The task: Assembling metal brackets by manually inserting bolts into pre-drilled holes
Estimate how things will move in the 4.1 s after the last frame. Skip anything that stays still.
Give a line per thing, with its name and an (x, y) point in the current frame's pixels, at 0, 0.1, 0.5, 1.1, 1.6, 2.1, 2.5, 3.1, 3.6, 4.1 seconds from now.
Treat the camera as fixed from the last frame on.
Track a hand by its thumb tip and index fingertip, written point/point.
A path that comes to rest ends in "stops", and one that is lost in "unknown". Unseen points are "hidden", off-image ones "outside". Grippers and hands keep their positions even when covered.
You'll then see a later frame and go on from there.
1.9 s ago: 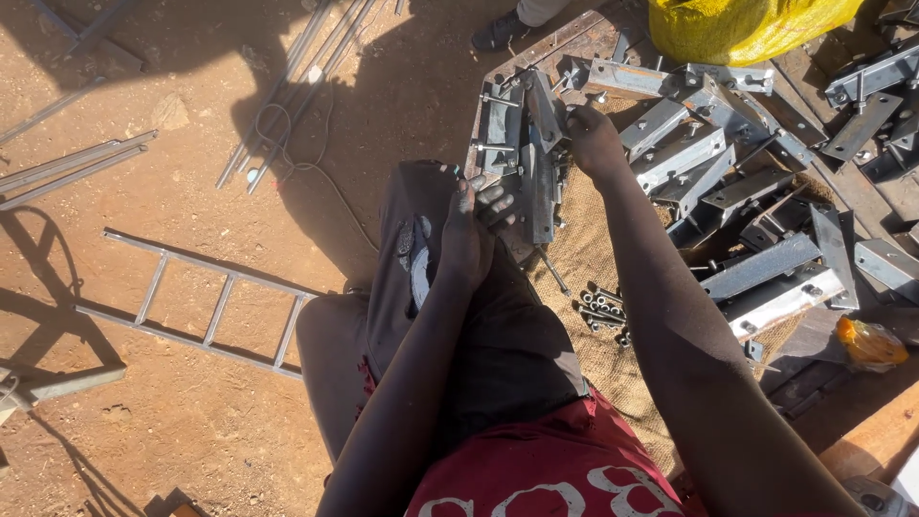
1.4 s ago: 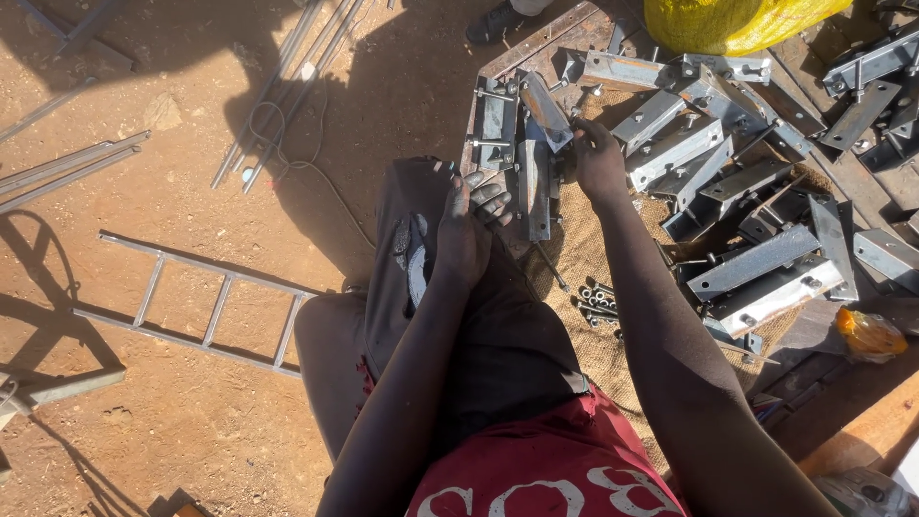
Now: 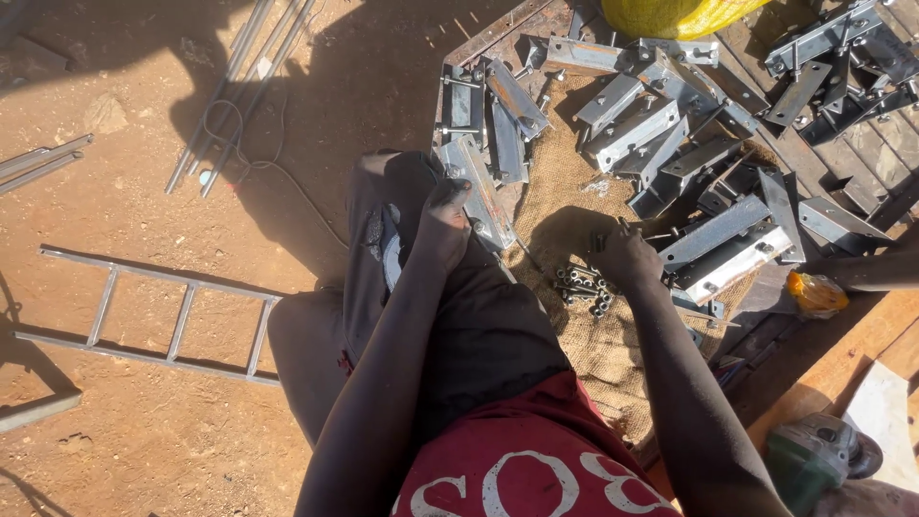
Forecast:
grey steel angle bracket: (478, 194) (474, 196) (475, 198) (463, 196) (454, 204) (457, 201) (455, 206) (460, 208) (462, 215) (460, 221)
steel bolt: hidden hidden (566, 207) (512, 210) (503, 228) (505, 210) (458, 151) (466, 167) (472, 179) hidden
left hand: (466, 179)/(462, 177) (466, 177)/(463, 176) (467, 184)/(453, 178) (449, 163)/(435, 169) (451, 161)/(429, 161) (439, 172)/(421, 174) (463, 163)/(449, 157) (480, 186)/(442, 156) (454, 149)/(437, 158) (437, 153)/(438, 176)
right hand: (582, 257)/(613, 246) (573, 255)/(604, 243) (557, 227)/(563, 214) (499, 213)/(502, 208) (490, 236)/(489, 221) (516, 212)/(509, 185) (466, 142)/(464, 144) (446, 148)/(459, 119) (558, 260)/(556, 248) (542, 281)/(540, 269)

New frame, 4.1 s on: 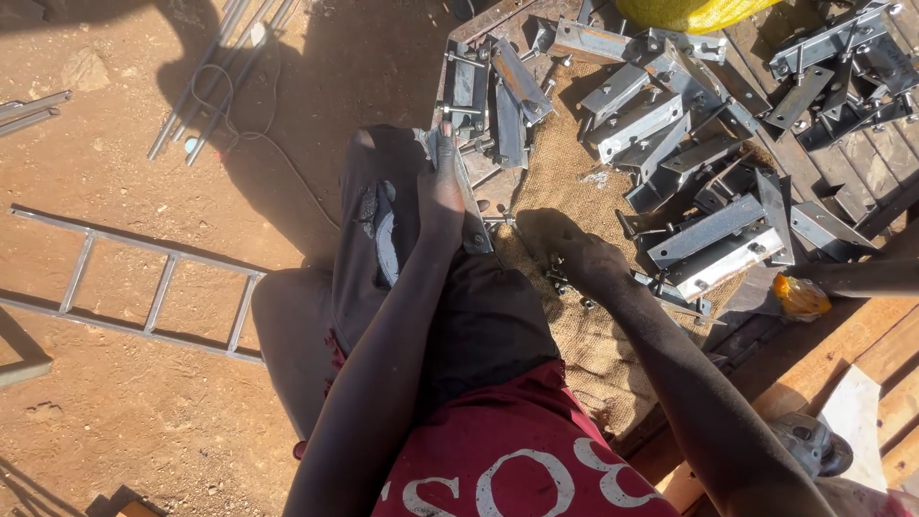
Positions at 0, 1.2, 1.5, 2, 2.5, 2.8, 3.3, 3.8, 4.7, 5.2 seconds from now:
steel bolt: hidden (485, 130) (487, 131) (486, 132) (485, 133) (476, 140) (475, 145) (475, 142) (476, 145) (454, 142)
left hand: (449, 120)/(445, 148) (465, 114)/(488, 161) (467, 129)/(486, 175) (469, 120)/(487, 166) (469, 121)/(488, 162) (458, 136)/(469, 147) (455, 148)/(465, 143) (453, 146)/(460, 140) (455, 148)/(462, 144) (428, 149)/(445, 146)
right hand: (542, 264)/(541, 251) (495, 133)/(508, 133) (497, 130)/(508, 120) (492, 134)/(495, 120) (493, 133)/(494, 118) (488, 136)/(488, 130) (517, 131)/(499, 113) (518, 144)/(518, 106) (512, 142)/(519, 98) (519, 158)/(508, 157)

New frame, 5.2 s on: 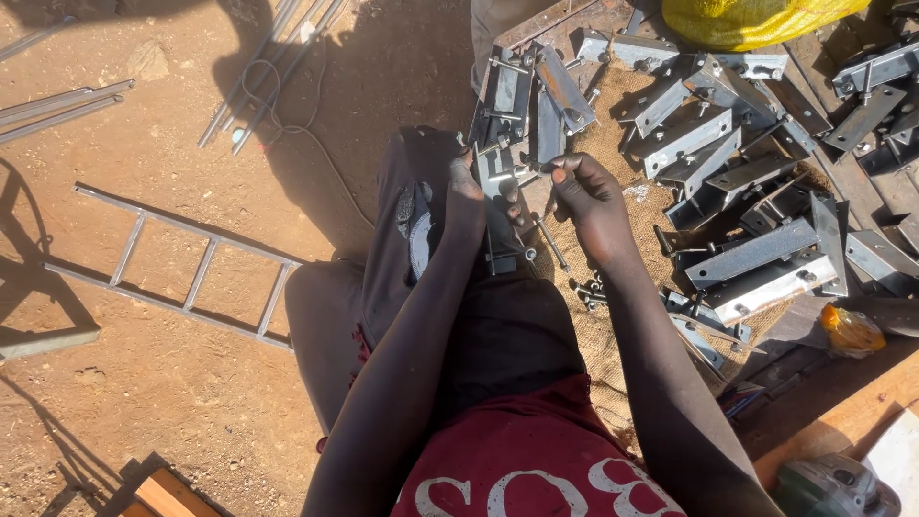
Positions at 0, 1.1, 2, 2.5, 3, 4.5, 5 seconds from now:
grey steel angle bracket: (498, 208) (537, 213) (516, 199) (514, 186) (524, 163) (492, 185) (495, 186)
steel bolt: hidden hidden hidden (566, 208) (563, 180) (535, 194) (535, 194)
left hand: (466, 154)/(482, 152) (559, 187)/(560, 206) (553, 214)/(541, 216) (548, 182)/(541, 193) (550, 170)/(544, 194) (527, 200)/(521, 206) (527, 200)/(523, 201)
right hand: (558, 169)/(546, 167) (581, 188)/(576, 206) (631, 305)/(623, 292) (583, 204)/(584, 201) (566, 186)/(577, 180) (569, 195)/(578, 159) (568, 195)/(577, 162)

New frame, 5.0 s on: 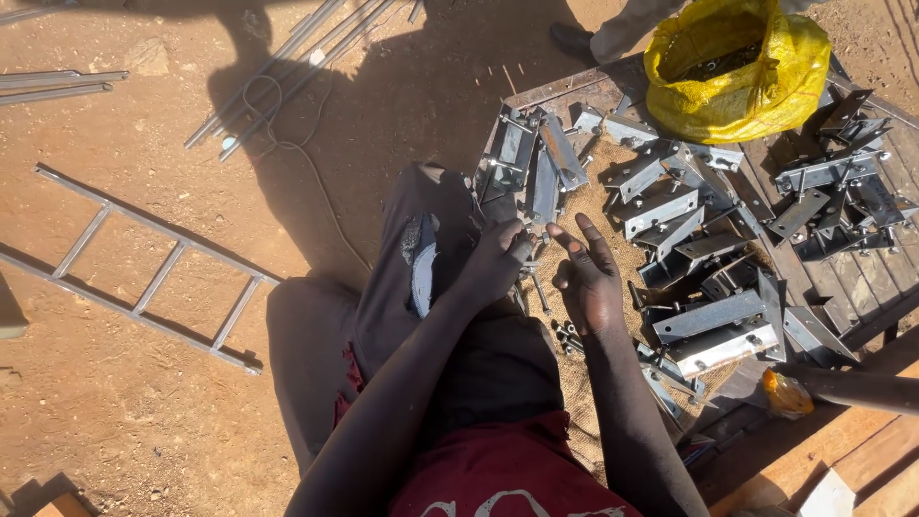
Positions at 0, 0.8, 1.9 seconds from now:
right hand: (571, 244)/(578, 216) (556, 241)/(556, 235) (571, 251)/(585, 211)

